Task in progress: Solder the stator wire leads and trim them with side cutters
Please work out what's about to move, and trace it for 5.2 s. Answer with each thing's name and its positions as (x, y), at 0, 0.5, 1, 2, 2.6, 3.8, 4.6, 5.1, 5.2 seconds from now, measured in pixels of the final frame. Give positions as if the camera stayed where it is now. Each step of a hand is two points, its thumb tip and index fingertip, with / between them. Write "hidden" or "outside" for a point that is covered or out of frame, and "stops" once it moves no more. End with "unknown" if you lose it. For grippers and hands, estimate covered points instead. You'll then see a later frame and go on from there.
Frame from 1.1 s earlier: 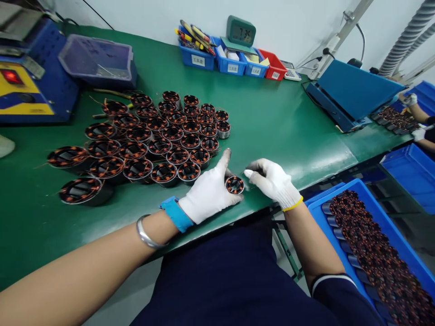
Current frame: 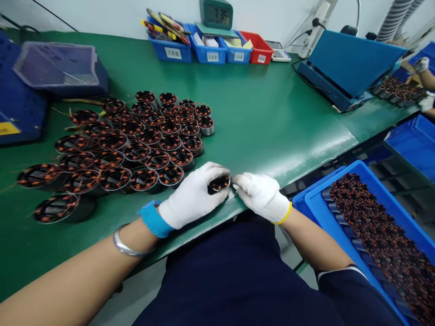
copper-wound stator: (219, 185) (221, 185) (221, 183) (221, 186) (221, 186) (233, 197) (238, 191) (235, 200) (231, 200)
left hand: (226, 187)/(231, 176) (226, 187)/(229, 182) (226, 187)/(228, 182) (226, 186)/(229, 182) (227, 185)/(230, 184) (226, 180)/(231, 193) (242, 202)/(240, 203) (232, 203)/(245, 190) (231, 202)/(242, 185)
right hand: (236, 187)/(232, 179) (234, 191)/(230, 179) (234, 190)/(235, 179) (243, 188)/(245, 193) (225, 191)/(233, 192) (250, 203)/(250, 210) (252, 201)/(251, 209) (248, 199)/(248, 211) (251, 198)/(245, 202)

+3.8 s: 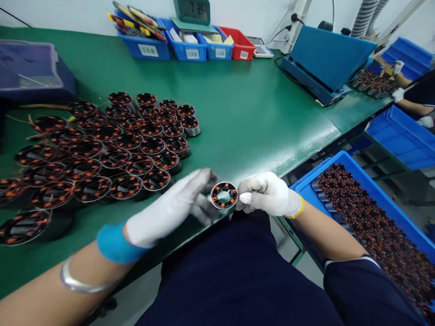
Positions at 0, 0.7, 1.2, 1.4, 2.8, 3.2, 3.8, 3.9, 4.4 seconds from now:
copper-wound stator: (224, 196) (228, 189) (226, 199) (222, 199) (210, 180) (210, 180) (210, 180) (210, 180) (214, 171)
green-handled side cutters: hidden hidden hidden hidden hidden hidden (288, 161) (298, 145) (280, 149)
left hand: (213, 180)/(220, 193) (230, 200)/(230, 201) (223, 202)/(234, 188) (222, 201)/(232, 184) unknown

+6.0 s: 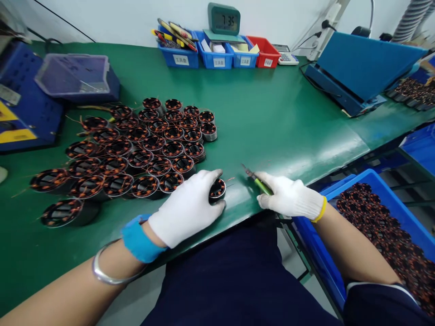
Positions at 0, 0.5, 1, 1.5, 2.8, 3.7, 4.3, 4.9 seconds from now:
copper-wound stator: (217, 189) (217, 193) (230, 198) (224, 195) (226, 198) (225, 190) (227, 194) (225, 195)
green-handled side cutters: (260, 184) (255, 172) (261, 168) stops
left hand: (225, 199)/(221, 172) (217, 199)/(226, 180) (226, 199)/(236, 183) (229, 198)/(229, 183) (229, 203)/(230, 186) (235, 194)/(224, 181) (236, 196)/(222, 189) (234, 196)/(217, 192)
right hand: (258, 200)/(252, 180) (255, 183)/(253, 162) (239, 201)/(237, 170) (246, 201)/(228, 185) (254, 192)/(250, 177) (255, 179)/(250, 169) unknown

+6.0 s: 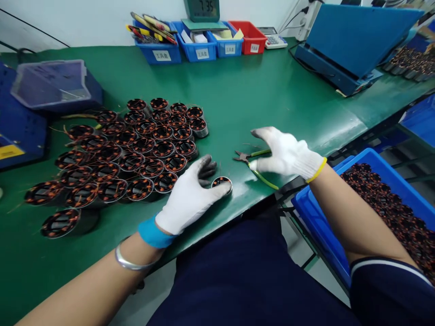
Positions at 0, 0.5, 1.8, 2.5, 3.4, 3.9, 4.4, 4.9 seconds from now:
green-handled side cutters: (254, 162) (254, 164) (252, 169) (255, 167) (241, 163) (236, 161) (237, 161) (259, 161)
left hand: (231, 185)/(212, 159) (224, 174)/(217, 152) (224, 173)/(222, 152) (224, 173)/(221, 153) (221, 174)/(220, 150) (220, 175)/(219, 149) (220, 174)/(219, 149) (189, 180)/(175, 148)
right hand: (251, 166)/(253, 138) (270, 178)/(270, 162) (267, 177)/(252, 157) (263, 173)/(255, 159) (251, 167)/(243, 155) (248, 164)/(233, 147) (246, 162)/(235, 149) (250, 176)/(250, 148)

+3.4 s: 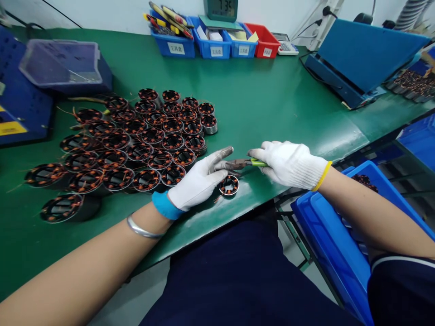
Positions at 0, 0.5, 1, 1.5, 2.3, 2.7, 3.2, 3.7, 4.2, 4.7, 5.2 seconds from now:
copper-wound stator: (228, 186) (228, 186) (228, 186) (228, 186) (292, 111) (301, 103) stops
copper-wound stator: (173, 176) (173, 176) (173, 176) (179, 176) (211, 186) (209, 185) (204, 186) (199, 189) stops
green-handled side cutters: (252, 163) (247, 160) (247, 161) (268, 163) stops
left hand: (232, 172)/(231, 148) (232, 173)/(231, 147) (232, 172)/(230, 147) (204, 175)/(195, 142) (211, 198)/(200, 159) (220, 198)/(200, 155) (215, 191)/(197, 151) (210, 193)/(187, 149) (210, 194)/(193, 151) (207, 195)/(192, 150) (208, 195)/(196, 153)
right hand: (262, 168)/(254, 155) (259, 165)/(245, 147) (257, 162)/(246, 149) (259, 177)/(260, 149) (278, 127)/(284, 117) (213, 185)/(230, 191) (211, 179)/(213, 173) (204, 196)/(197, 188) (205, 170)/(201, 170) (213, 180)/(215, 172) (225, 176)/(227, 179)

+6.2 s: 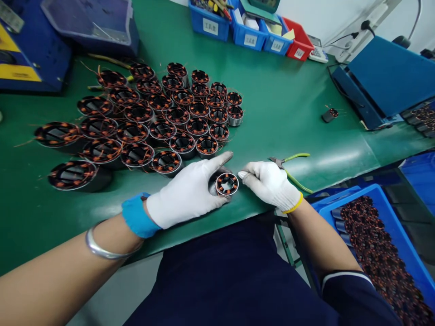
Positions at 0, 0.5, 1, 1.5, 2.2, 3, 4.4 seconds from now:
copper-wound stator: (226, 185) (225, 182) (228, 184) (226, 182) (228, 185) (230, 183) (239, 198)
left hand: (228, 193)/(231, 154) (230, 197)/(228, 154) (232, 185)/(237, 177) (231, 184)/(234, 174) (232, 184)/(236, 181) (232, 183)/(234, 178) (227, 176)/(230, 199)
right hand: (240, 176)/(242, 181) (246, 196)/(249, 164) (247, 188)/(244, 181) (238, 181)/(239, 184) (259, 184)/(257, 195) (229, 189)/(239, 188) (257, 200)/(255, 202)

